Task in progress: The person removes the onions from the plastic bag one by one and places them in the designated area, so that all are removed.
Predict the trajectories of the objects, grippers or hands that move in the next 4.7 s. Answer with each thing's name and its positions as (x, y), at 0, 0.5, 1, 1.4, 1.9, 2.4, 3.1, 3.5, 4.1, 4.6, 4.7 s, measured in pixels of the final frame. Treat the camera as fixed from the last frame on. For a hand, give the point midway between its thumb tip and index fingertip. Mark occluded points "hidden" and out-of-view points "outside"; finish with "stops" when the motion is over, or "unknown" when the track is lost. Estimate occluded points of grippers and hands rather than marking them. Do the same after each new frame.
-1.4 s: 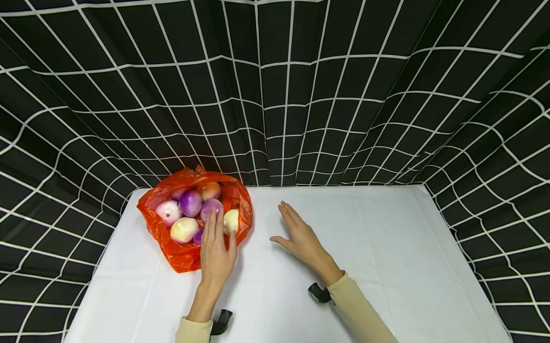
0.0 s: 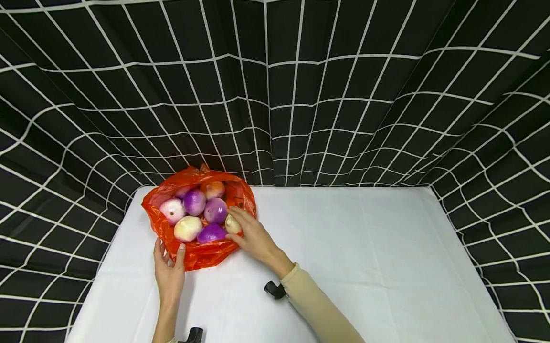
white peeled onion: (233, 223) (233, 223) (236, 222) (234, 222) (238, 217) (253, 207) (283, 197) stops
left hand: (174, 241) (176, 243) (180, 245) (180, 245) (181, 246) stops
right hand: (232, 223) (238, 220) (241, 222) (240, 221) (243, 219) (258, 208) (289, 196) (290, 198) (288, 198) (261, 202) (256, 203)

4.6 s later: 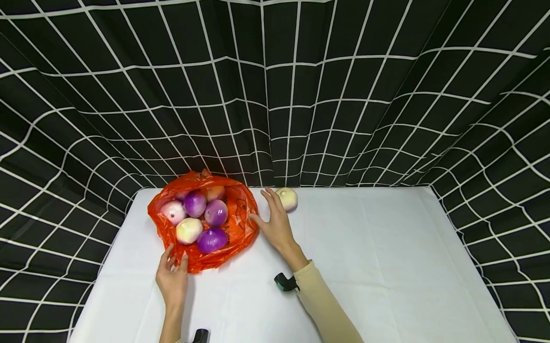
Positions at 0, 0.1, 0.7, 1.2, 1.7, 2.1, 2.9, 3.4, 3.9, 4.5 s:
dark purple onion: (212, 240) (212, 240) (212, 240) (211, 239) (210, 242) (212, 238) (232, 224) (258, 209) (283, 201) (311, 198)
right hand: (260, 203) (256, 204) (222, 224) (217, 232) (213, 240) (215, 237) (235, 225) (262, 209) (288, 200) (316, 197)

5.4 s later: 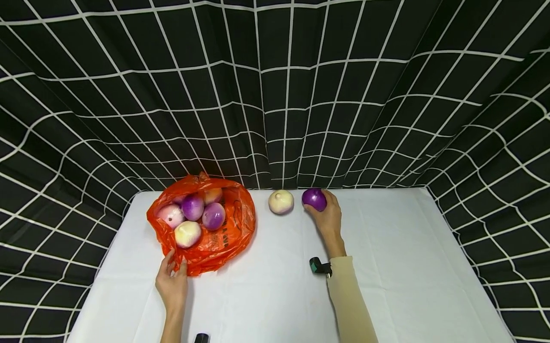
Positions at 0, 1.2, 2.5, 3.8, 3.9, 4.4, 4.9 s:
light purple and white onion: (214, 216) (214, 216) (213, 217) (217, 229) (217, 229) (217, 230) (227, 226)
right hand: (319, 198) (310, 197) (219, 224) (221, 230) (221, 230) (215, 233) (225, 229)

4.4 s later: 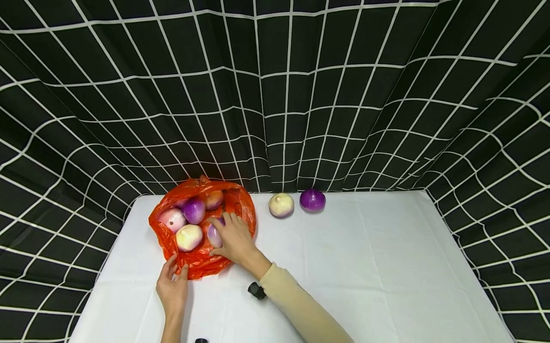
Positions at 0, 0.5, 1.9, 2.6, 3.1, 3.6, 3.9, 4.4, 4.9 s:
light purple and white onion: (217, 232) (228, 229) (270, 209) (307, 199) (332, 196) (341, 200) stops
right hand: (215, 236) (226, 232) (274, 210) (311, 198) (336, 194) (347, 197) (347, 197) (341, 193) (302, 194)

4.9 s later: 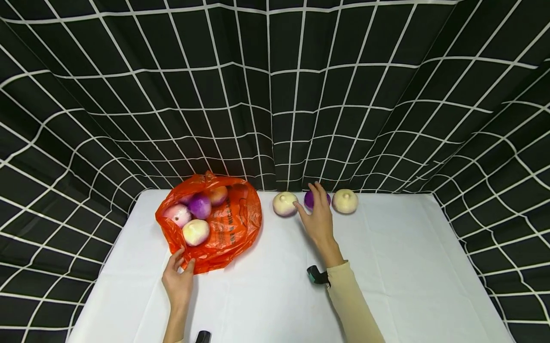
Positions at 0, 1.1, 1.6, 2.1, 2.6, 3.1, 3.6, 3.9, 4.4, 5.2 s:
white onion with purple tinge: (196, 232) (196, 232) (196, 232) (194, 231) (194, 232) (203, 233) (217, 225) (228, 220) (246, 218) (300, 205)
right hand: (307, 193) (223, 218) (205, 227) (200, 233) (200, 233) (209, 233) (223, 226) (234, 221) (252, 220) (307, 207)

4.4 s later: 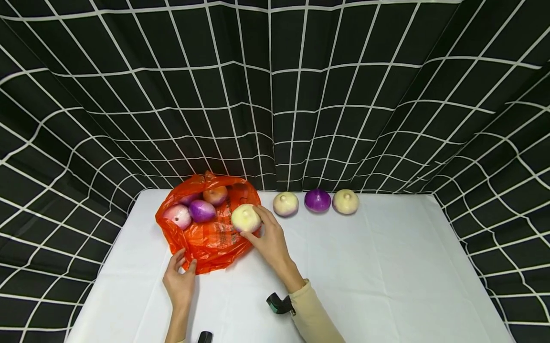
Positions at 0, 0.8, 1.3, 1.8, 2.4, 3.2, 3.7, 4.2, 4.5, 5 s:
white onion with purple tinge: (246, 218) (300, 205) (325, 202) (348, 201) (373, 201) (378, 203) stops
right hand: (253, 220) (308, 207) (334, 205) (359, 202) (382, 202) (385, 203) (386, 202) (349, 199) (323, 201) (260, 218)

